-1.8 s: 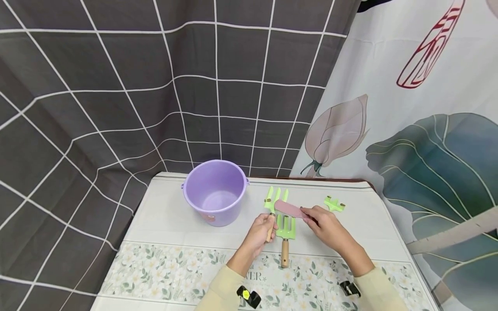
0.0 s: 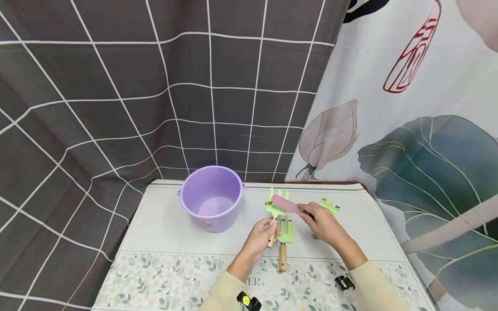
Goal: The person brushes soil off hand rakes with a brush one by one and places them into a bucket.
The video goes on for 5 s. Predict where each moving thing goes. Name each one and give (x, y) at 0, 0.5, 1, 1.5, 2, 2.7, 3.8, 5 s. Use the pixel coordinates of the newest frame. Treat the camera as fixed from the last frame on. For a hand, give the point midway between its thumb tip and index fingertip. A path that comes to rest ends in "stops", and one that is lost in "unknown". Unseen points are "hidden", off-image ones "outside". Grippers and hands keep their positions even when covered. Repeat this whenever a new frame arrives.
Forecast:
right hand: (301, 211) (299, 216) (302, 216) (297, 215) (299, 206) (295, 211) (295, 209) (292, 207)

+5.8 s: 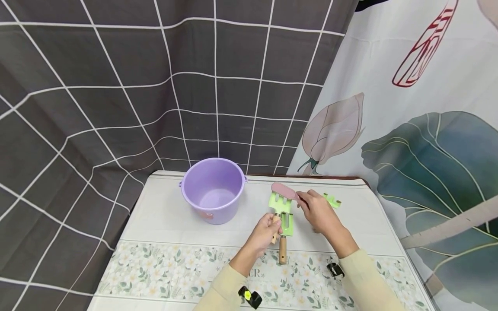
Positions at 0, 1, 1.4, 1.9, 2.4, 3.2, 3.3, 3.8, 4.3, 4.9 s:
pink brush: (289, 194) (290, 193) (285, 203) (290, 196) (284, 205) (293, 190) (295, 189) (303, 191) (311, 207) (316, 209)
green hand rake with pointed tines and wooden handle: (278, 213) (279, 213) (278, 213) (279, 213) (278, 213) (280, 215) (280, 215) (277, 213) (271, 208) (255, 196)
left hand: (284, 221) (286, 222) (285, 220) (286, 222) (285, 222) (286, 224) (286, 224) (283, 222) (278, 215) (259, 201)
right hand: (300, 198) (302, 196) (298, 205) (301, 199) (296, 208) (304, 194) (306, 193) (316, 196) (324, 212) (331, 216)

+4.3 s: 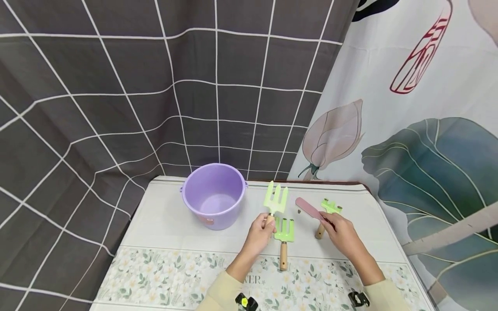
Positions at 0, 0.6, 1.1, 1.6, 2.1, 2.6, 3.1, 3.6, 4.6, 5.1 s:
pink brush: (311, 212) (317, 214) (323, 213) (327, 218) (328, 219) (330, 220) (330, 224) stops
green hand rake with pointed tines and wooden handle: (272, 213) (256, 201) (245, 189) (226, 182) (211, 178) (206, 176) (208, 180) (213, 184) (219, 191) (220, 190)
left hand: (278, 220) (259, 206) (244, 193) (223, 186) (201, 179) (200, 172) (207, 171) (217, 176) (223, 180) (223, 177)
right hand: (325, 217) (331, 221) (336, 220) (340, 227) (343, 229) (344, 229) (344, 233) stops

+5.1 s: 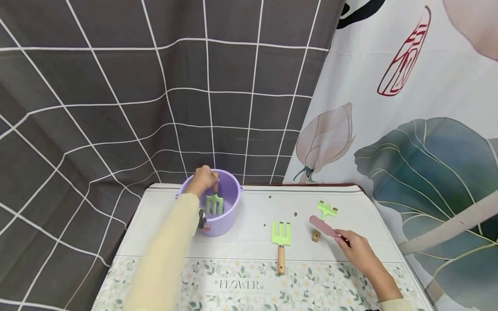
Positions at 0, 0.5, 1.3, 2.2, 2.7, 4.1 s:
pink brush: (325, 228) (328, 226) (330, 222) (325, 223) (324, 223) (314, 231)
left hand: (218, 181) (221, 167) (232, 171) (264, 206) (275, 220) (284, 251)
right hand: (341, 237) (344, 235) (345, 230) (340, 232) (339, 233) (327, 239)

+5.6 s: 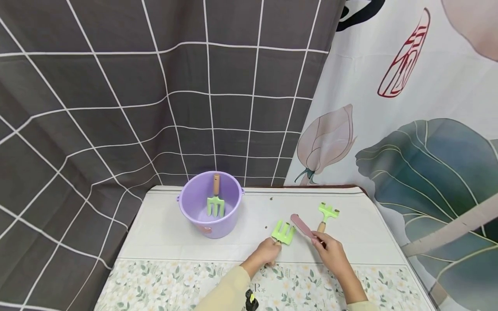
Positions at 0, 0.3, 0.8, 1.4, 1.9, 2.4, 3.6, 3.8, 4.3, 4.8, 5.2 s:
pink brush: (304, 228) (303, 230) (295, 229) (291, 219) (296, 209) (299, 204) (294, 204) (294, 201) (292, 206) (287, 211) (290, 205)
green square-headed hand rake with wooden handle: (278, 242) (278, 239) (272, 228) (274, 223) stops
left hand: (284, 250) (284, 246) (279, 232) (279, 228) (281, 229) stops
right hand: (316, 237) (315, 239) (306, 236) (303, 223) (308, 214) (310, 207) (304, 208) (305, 205) (302, 209) (298, 214) (301, 208)

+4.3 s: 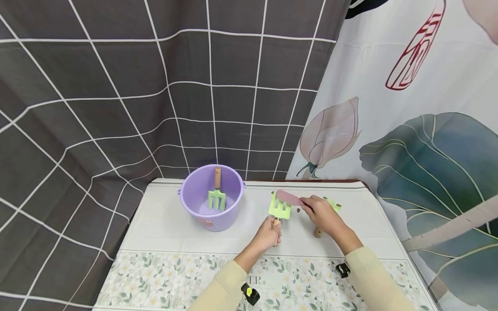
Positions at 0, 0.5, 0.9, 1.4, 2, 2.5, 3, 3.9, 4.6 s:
pink brush: (294, 200) (289, 206) (292, 199) (296, 194) (291, 210) (297, 202) (300, 196) (293, 211) (297, 201)

